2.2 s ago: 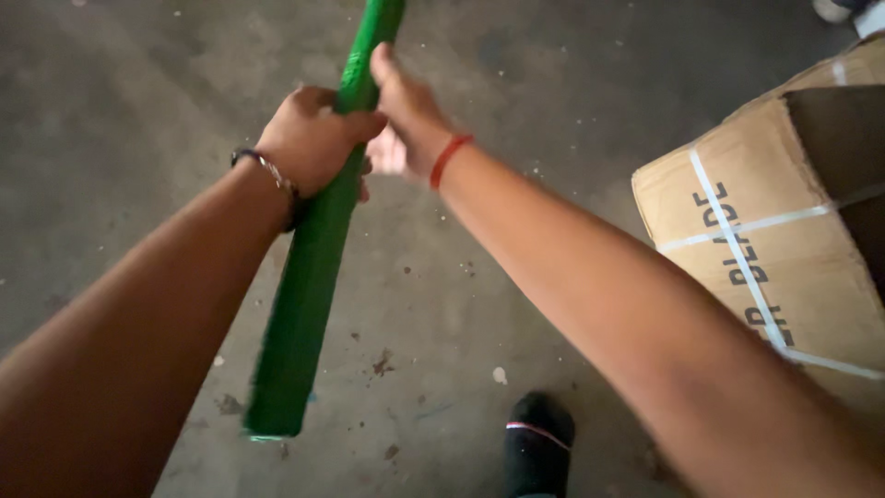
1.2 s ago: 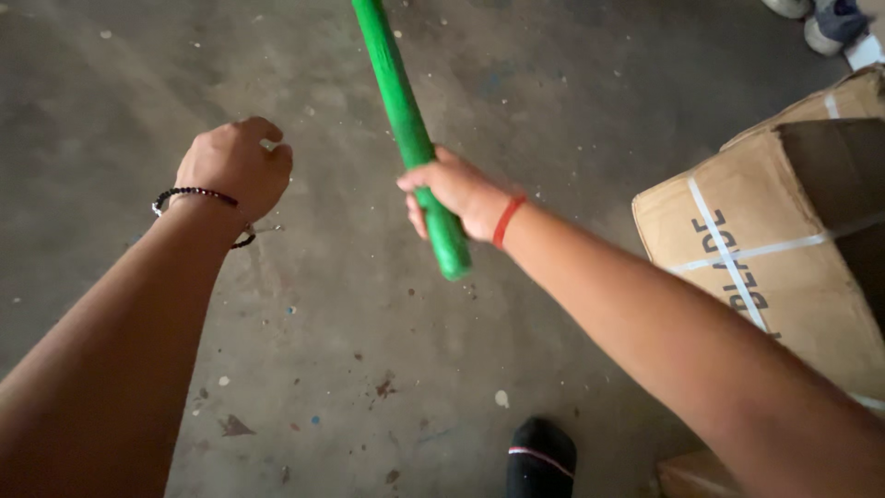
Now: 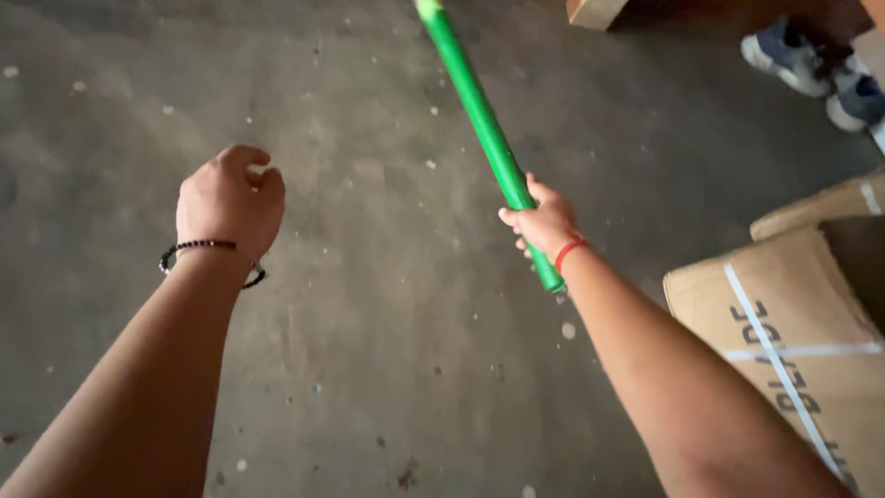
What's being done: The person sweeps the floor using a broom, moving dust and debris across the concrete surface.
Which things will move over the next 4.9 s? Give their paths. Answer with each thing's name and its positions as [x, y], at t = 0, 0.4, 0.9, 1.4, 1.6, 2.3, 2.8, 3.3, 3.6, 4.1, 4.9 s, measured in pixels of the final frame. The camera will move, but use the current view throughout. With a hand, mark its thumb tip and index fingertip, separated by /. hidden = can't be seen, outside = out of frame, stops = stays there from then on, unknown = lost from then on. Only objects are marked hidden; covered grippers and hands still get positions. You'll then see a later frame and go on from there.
grass broom with green handle: [473, 100] [449, 1] [498, 15] outside outside [481, 85] outside outside [231, 4] [253, 77] [59, 196]
left hand: [269, 173]/[262, 160] [236, 120]/[228, 106] [251, 117]/[246, 109] [231, 105]/[222, 93] [224, 114]/[214, 104] [192, 159]/[182, 148] [137, 122]/[126, 111] [133, 165]/[119, 156] [167, 181]/[154, 170] [109, 199]/[118, 198] [31, 256]/[28, 251]
right hand: [503, 213]/[523, 174] [444, 72]/[454, 60] [483, 95]/[488, 93] [463, 66]/[470, 46] [429, 74]/[431, 26] [541, 213]/[544, 159] [413, 57]/[420, 34] [370, 65]/[373, 15] [376, 125]/[333, 66] [308, 207]/[300, 156] [210, 374]/[200, 277]

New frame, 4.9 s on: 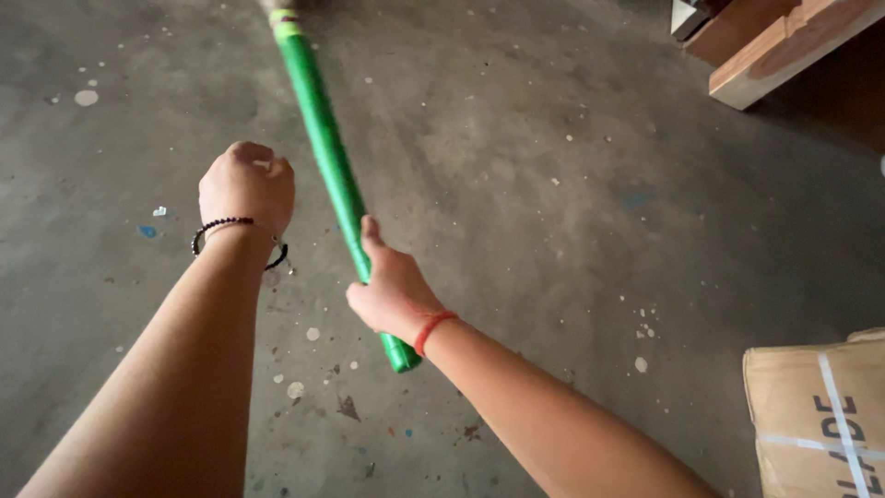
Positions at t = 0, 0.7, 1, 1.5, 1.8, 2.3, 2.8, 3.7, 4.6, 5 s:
grass broom with green handle: [318, 125] [261, 94] [242, 19] outside outside outside outside [327, 75] [530, 212] [515, 208]
left hand: [276, 161]/[268, 157] [315, 146]/[285, 155] [293, 75]/[258, 62] outside [215, 48]/[213, 38] outside [188, 60]/[183, 63] [341, 92]/[314, 88] [317, 228]/[306, 218] [303, 233]/[291, 225]
right hand: [362, 287]/[374, 213] [287, 225]/[290, 180] [290, 200]/[312, 141] outside outside outside outside [372, 69]/[340, 130] [460, 239]/[443, 264] [436, 231]/[471, 242]

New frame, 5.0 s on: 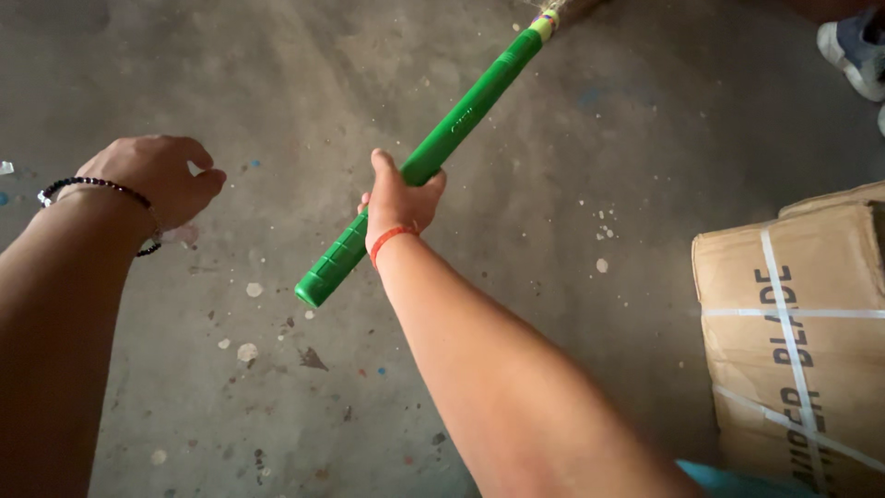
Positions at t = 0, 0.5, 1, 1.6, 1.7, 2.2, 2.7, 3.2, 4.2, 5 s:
grass broom with green handle: [463, 118] [285, 146] outside [82, 63] [122, 74] [254, 145] outside outside [308, 121] [362, 107]
left hand: [217, 177]/[200, 170] [166, 204]/[149, 187] outside [102, 182]/[31, 141] [113, 196]/[52, 149] [186, 219]/[246, 194] outside outside [278, 253]/[239, 231] [262, 204]/[252, 207]
right hand: [378, 155]/[420, 164] [261, 288]/[302, 258] [66, 150]/[73, 114] [240, 22]/[244, 36] [283, 6]/[300, 8] [320, 57]/[343, 53] [232, 80]/[250, 95] outside/[14, 73] [318, 82]/[312, 112] [306, 125]/[305, 146]

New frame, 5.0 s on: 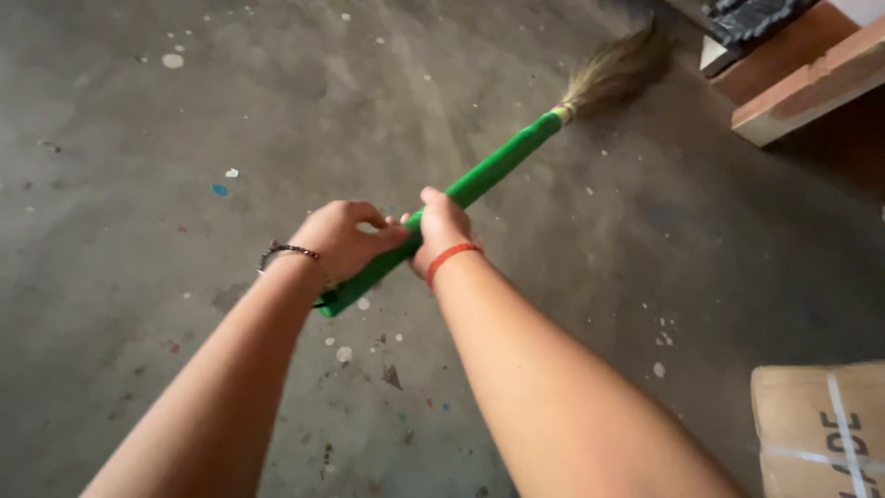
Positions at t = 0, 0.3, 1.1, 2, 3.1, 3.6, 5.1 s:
grass broom with green handle: [484, 174] [487, 178] [26, 210] [323, 122] [283, 173] [267, 219] [307, 286]
left hand: [398, 226]/[383, 229] [259, 258]/[253, 260] [77, 310]/[63, 310] [43, 285]/[30, 283] outside outside [267, 317]/[325, 305]
right hand: [435, 179]/[425, 195] [417, 204]/[431, 216] [91, 334]/[138, 297] [282, 214]/[298, 216] [224, 286]/[253, 273] [246, 341]/[274, 333] [302, 175]/[318, 179]

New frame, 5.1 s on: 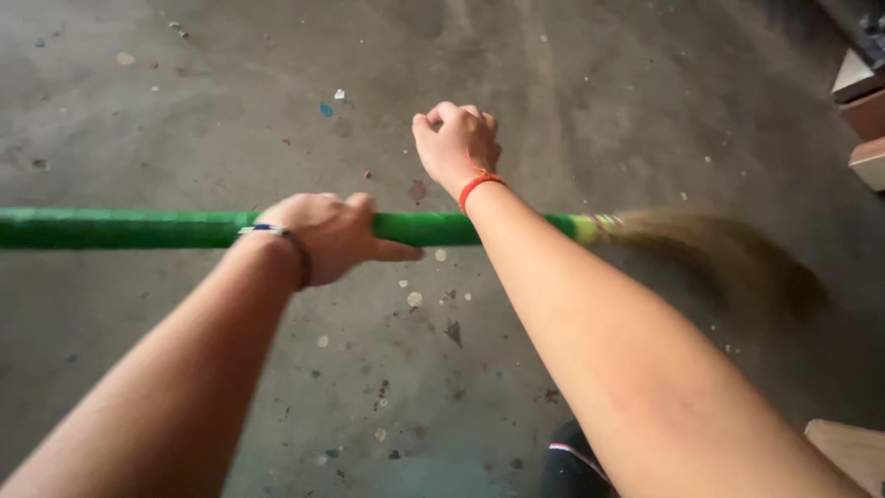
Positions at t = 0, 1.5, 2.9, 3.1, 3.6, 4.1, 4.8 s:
grass broom with green handle: [408, 230] [398, 147] [149, 64] [368, 158] [355, 219] [130, 58] [331, 22]
left hand: [367, 251]/[419, 253] [356, 188]/[409, 184] [183, 130]/[194, 85] [311, 211]/[373, 191] [305, 261]/[334, 246] [167, 120]/[153, 65] [342, 89]/[367, 28]
right hand: [417, 120]/[428, 128] outside/[416, 1] outside [348, 5]/outside [360, 48]/[363, 51] [333, 35]/[341, 45] outside

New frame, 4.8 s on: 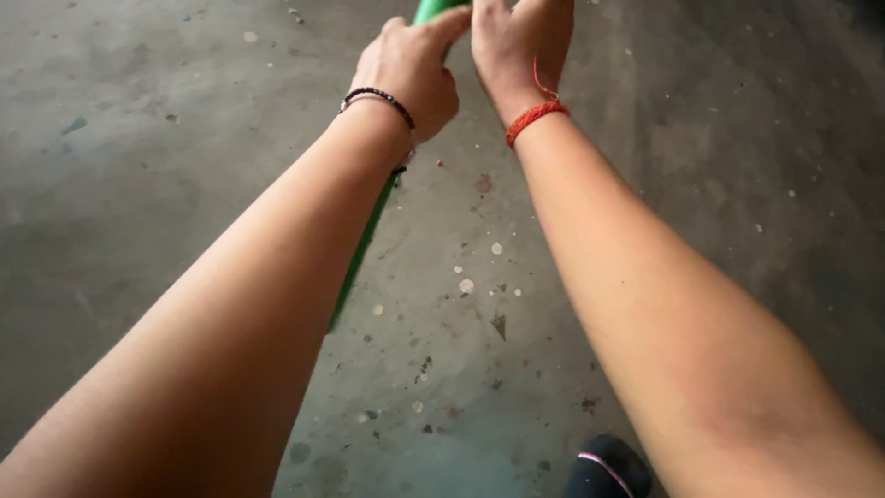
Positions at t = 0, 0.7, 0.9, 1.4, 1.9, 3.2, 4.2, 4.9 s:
grass broom with green handle: [433, 14] [481, 164] [456, 136] [319, 22] [361, 37] [139, 99] [584, 177] [85, 149]
left hand: [432, 76]/[464, 22] [451, 200]/[496, 193] [425, 166]/[480, 161] [333, 95]/[345, 39] [363, 111]/[388, 63] [175, 156]/[176, 104] [527, 207]/[545, 204] [145, 212]/[128, 158]
right hand: outside [450, 95]/[483, 26] [470, 80]/[488, 104] [504, 82]/[516, 127] outside/[520, 30] [379, 65]/[393, 107] [573, 103]/[577, 122] [316, 100]/[330, 106]

